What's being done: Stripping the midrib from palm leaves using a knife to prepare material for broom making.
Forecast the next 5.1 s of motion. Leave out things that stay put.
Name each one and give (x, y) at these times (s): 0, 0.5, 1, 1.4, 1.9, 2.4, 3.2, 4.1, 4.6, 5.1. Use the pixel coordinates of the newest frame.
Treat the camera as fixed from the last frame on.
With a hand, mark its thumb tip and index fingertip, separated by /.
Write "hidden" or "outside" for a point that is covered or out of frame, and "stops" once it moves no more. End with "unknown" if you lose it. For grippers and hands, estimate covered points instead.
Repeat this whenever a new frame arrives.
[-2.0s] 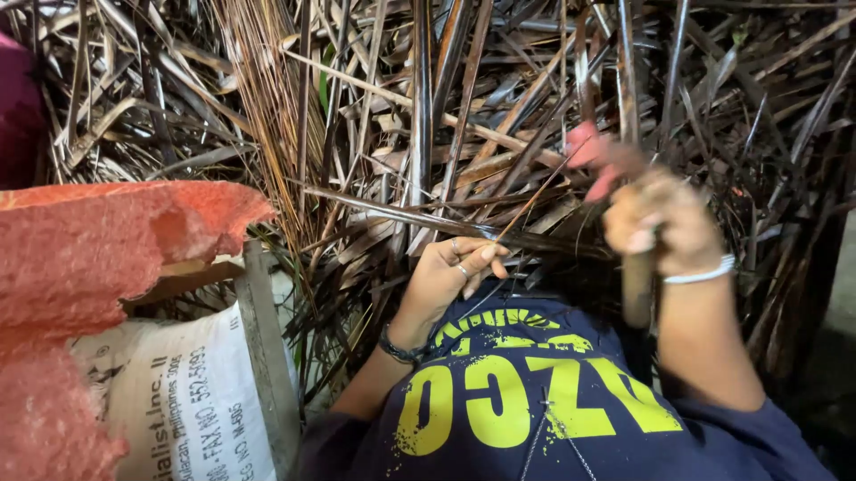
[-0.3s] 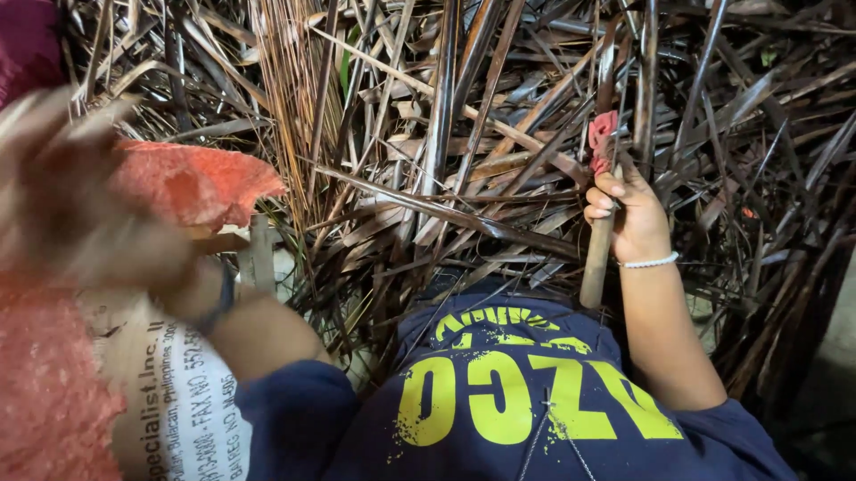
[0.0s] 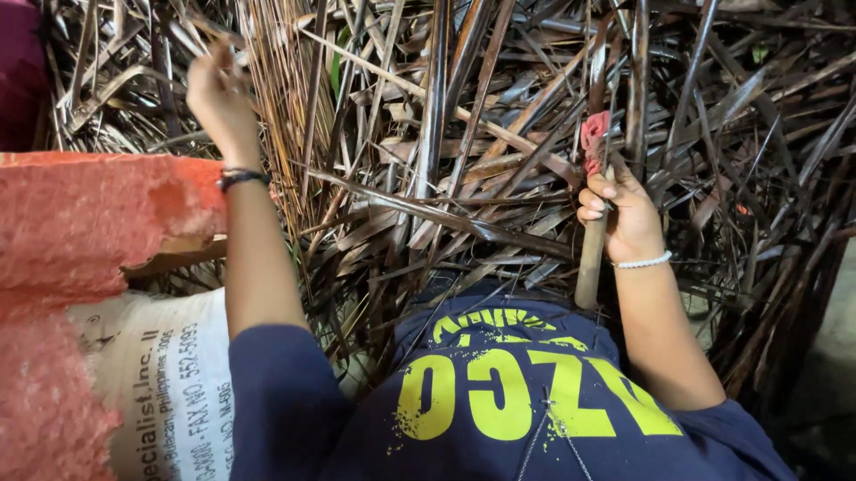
curved knife with wooden handle: (602, 167) (600, 167) (598, 168) (597, 164) (593, 163) (592, 167) (561, 200) (540, 207) (535, 205) (533, 202)
long brown palm leaf: (476, 107) (476, 107) (476, 107) (496, 53) (282, 7) outside (773, 32) (640, 55) (637, 67) (684, 79)
left hand: (233, 73)/(226, 45) (285, 110)/(272, 101) (458, 194)/(447, 178) (456, 175)/(452, 149) (309, 120)/(291, 80) (438, 142)/(444, 106) (532, 201)/(542, 173) (528, 203)/(529, 204) (514, 191)/(528, 201) (512, 203)/(519, 214)
right hand: (595, 185)/(605, 155) (600, 181)/(605, 150) (598, 176)/(605, 150) (596, 176)/(602, 154) (594, 176)/(598, 148) (589, 178)/(597, 148) (568, 202)/(562, 155) (545, 213)/(529, 179) stops

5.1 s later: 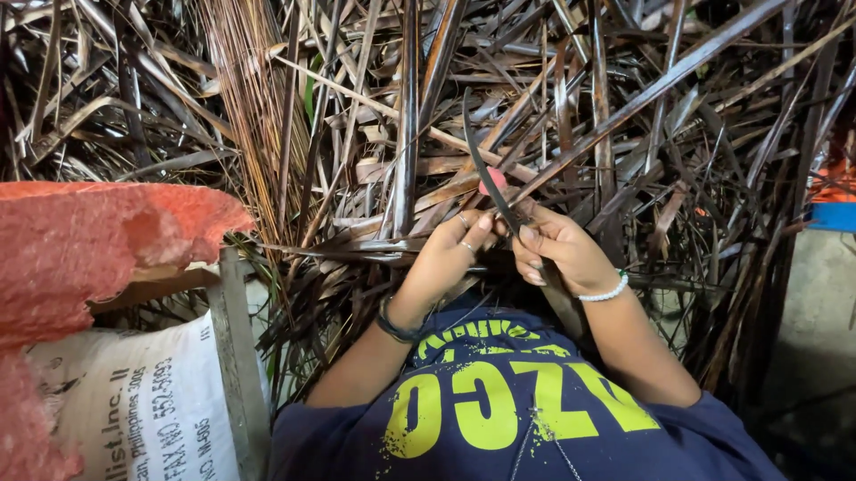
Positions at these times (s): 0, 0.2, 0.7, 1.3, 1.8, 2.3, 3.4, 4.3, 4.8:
curved knife with wooden handle: (510, 218) (506, 222) (493, 220) (482, 213) (560, 166) (613, 138) (609, 133) (740, 159) (560, 195)
long brown palm leaf: (635, 104) (595, 108) (591, 116) (619, 107) (584, 125) (569, 157) (594, 138) (538, 110) (611, 198)
left hand: (490, 220)/(497, 230) (491, 229)/(497, 235) (464, 225)/(475, 213) (455, 208)/(463, 197) (424, 261)/(432, 248) (305, 293)/(311, 276) (441, 254)/(442, 246) (455, 205)/(461, 207) (513, 245)/(509, 232)
right hand: (521, 230)/(502, 200) (522, 236)/(502, 212) (508, 236)/(489, 213) (491, 222)/(478, 205) (561, 173)/(557, 154) (609, 150)/(609, 137) (604, 156)/(609, 153) (730, 177)/(752, 149) (576, 224)/(560, 217)

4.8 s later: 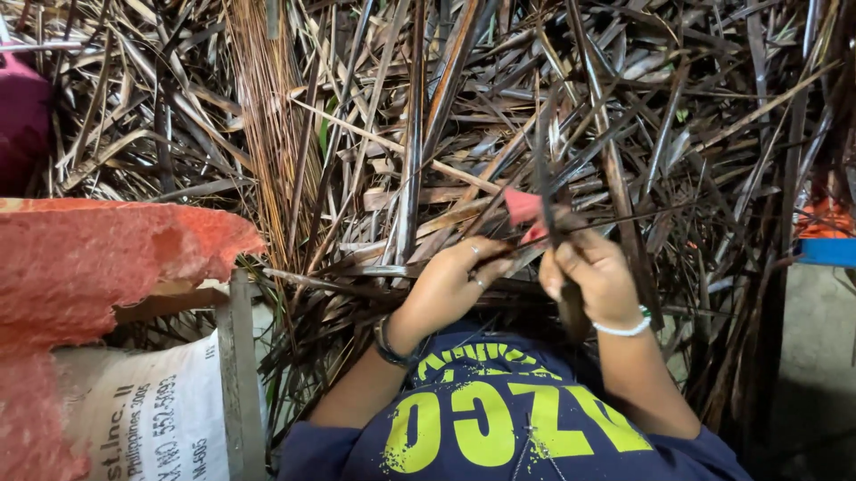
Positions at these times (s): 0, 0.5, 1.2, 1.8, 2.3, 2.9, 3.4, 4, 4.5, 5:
curved knife with wooden handle: (550, 220) (737, 203) (505, 241) (493, 250) (491, 256) (479, 250) (546, 205) (592, 184) (521, 218) (607, 179)
long brown palm leaf: (595, 223) (616, 210) (561, 182) (564, 168) (602, 196) (589, 183) (564, 174) (528, 203) (571, 168) (543, 207)
left hand: (506, 266)/(502, 255) (410, 287)/(415, 282) (477, 266)/(486, 246) (474, 264)/(482, 257) (458, 263)/(471, 253) (457, 252)/(464, 238) (437, 290)/(452, 279) (318, 288)/(324, 271) (484, 250)/(481, 241) (404, 282)/(408, 286)
right hand: (565, 247)/(550, 240) (741, 200)/(741, 198) (520, 254)/(500, 235) (506, 261)/(487, 247) (504, 268)/(487, 250) (491, 260)/(475, 236) (552, 214)/(546, 210) (592, 191)/(583, 183) (528, 228)/(522, 236) (613, 186)/(601, 185)

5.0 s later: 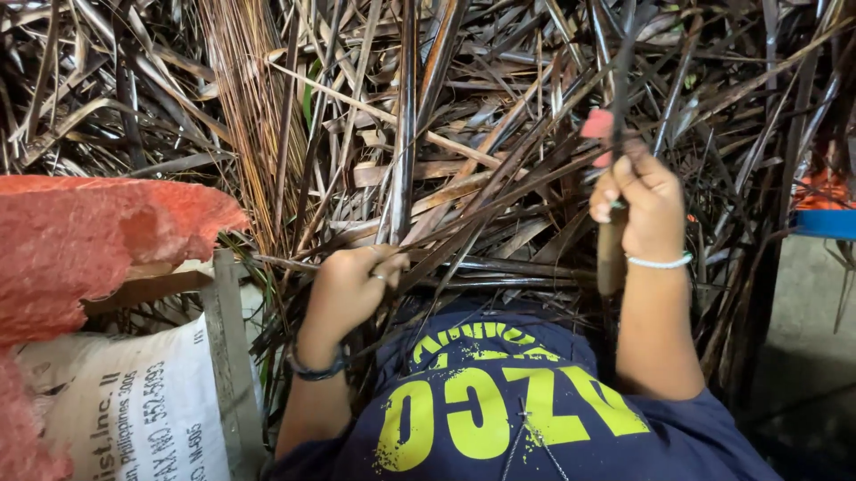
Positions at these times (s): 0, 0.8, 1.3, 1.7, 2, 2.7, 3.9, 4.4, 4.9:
curved knife with wooden handle: (617, 150) (664, 155) (528, 193) (662, 153) (727, 157) (719, 159) (712, 163) (748, 183) (510, 226)
long brown palm leaf: (548, 180) (530, 160) (586, 126) (572, 178) (609, 161) (593, 175) (605, 156) (590, 179) (620, 179)
left hand: (401, 262)/(405, 267) (368, 216)/(375, 182) (498, 233)/(498, 203) (455, 241)/(458, 235) (370, 253)/(411, 224) (393, 242)/(382, 236) (429, 238)/(408, 184) (427, 231)/(424, 226) (474, 240)/(477, 231)
right hand: (622, 158)/(609, 157) (663, 161)/(650, 185) (537, 212)/(529, 161) (659, 161)/(661, 137) (726, 160)/(757, 130) (724, 162)/(735, 139) (719, 167)/(721, 149) (742, 196)/(743, 217) (523, 230)/(505, 227)

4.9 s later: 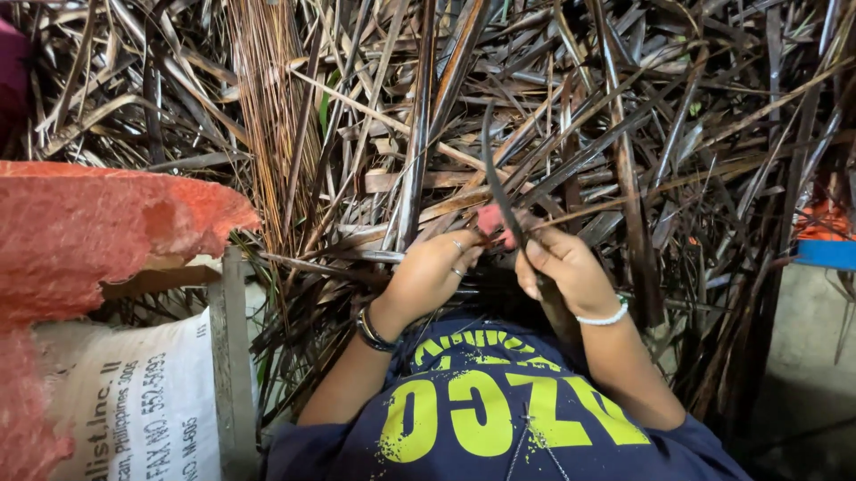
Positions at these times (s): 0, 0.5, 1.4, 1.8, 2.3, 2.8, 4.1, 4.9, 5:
curved knife with wooden handle: (519, 238) (527, 219) (508, 231) (532, 219) (574, 191) (530, 213) (561, 199) (631, 167) (656, 166)
long brown palm leaf: (629, 198) (597, 146) (590, 151) (570, 173) (569, 174) (573, 163) (545, 192) (532, 214) (531, 214)
left hand: (483, 250)/(486, 242) (477, 245)/(482, 238) (476, 251)/(490, 262) (469, 263)/(478, 271) (454, 269)/(467, 285) (456, 270)/(467, 281) (430, 286)/(435, 275) (309, 308)/(317, 298) (287, 311)/(295, 300)
right hand: (531, 243)/(514, 239) (540, 231)/(522, 214) (523, 239)/(506, 233) (538, 223)/(524, 213) (577, 201)/(559, 198) (540, 224)/(527, 216) (567, 206)/(550, 198) (632, 177)/(623, 164) (654, 169)/(655, 150)

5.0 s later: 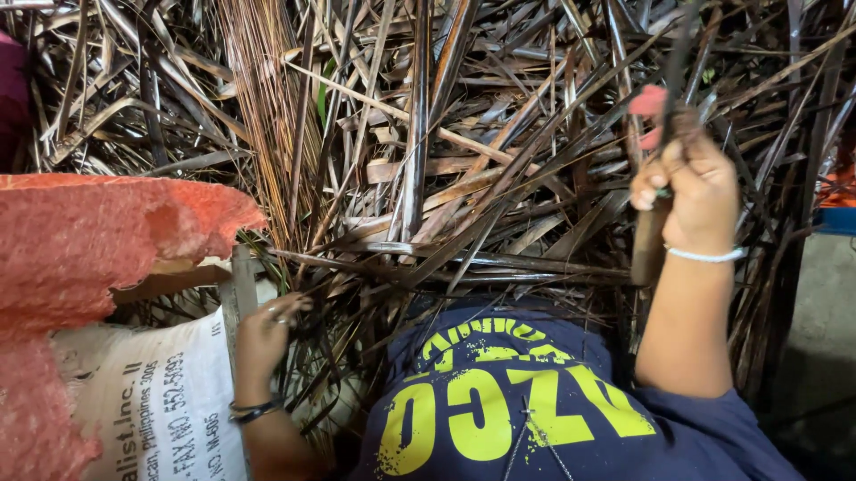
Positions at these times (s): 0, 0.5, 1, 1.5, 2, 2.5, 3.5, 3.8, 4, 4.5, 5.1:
curved knife with wooden handle: (665, 144) (705, 163) (470, 238) (544, 192) (618, 162) (743, 148) (579, 222) (617, 212) (631, 218) (559, 221) (573, 204)
long brown palm leaf: (535, 200) (523, 191) (556, 127) (564, 160) (558, 165) (526, 212) (493, 183) (548, 201) (557, 213) (587, 177) (544, 203)
left hand: (295, 309)/(302, 298) (310, 277)/(324, 277) (462, 235)/(472, 238) (437, 258)/(444, 246) (334, 280)/(349, 265) (224, 329)/(236, 309) (562, 215)/(559, 202) (524, 219)/(526, 200) (519, 228)/(520, 205) (512, 230)/(522, 230) (492, 245)/(501, 239)
right hand: (662, 147)/(663, 127) (683, 153)/(678, 142) (485, 251)/(466, 224) (544, 197)/(525, 186) (620, 167)/(603, 149) (730, 152)/(779, 107) (577, 239)/(566, 231) (631, 218)/(611, 226) (637, 218)/(637, 201) (568, 227)/(550, 190) (567, 229)/(560, 216)

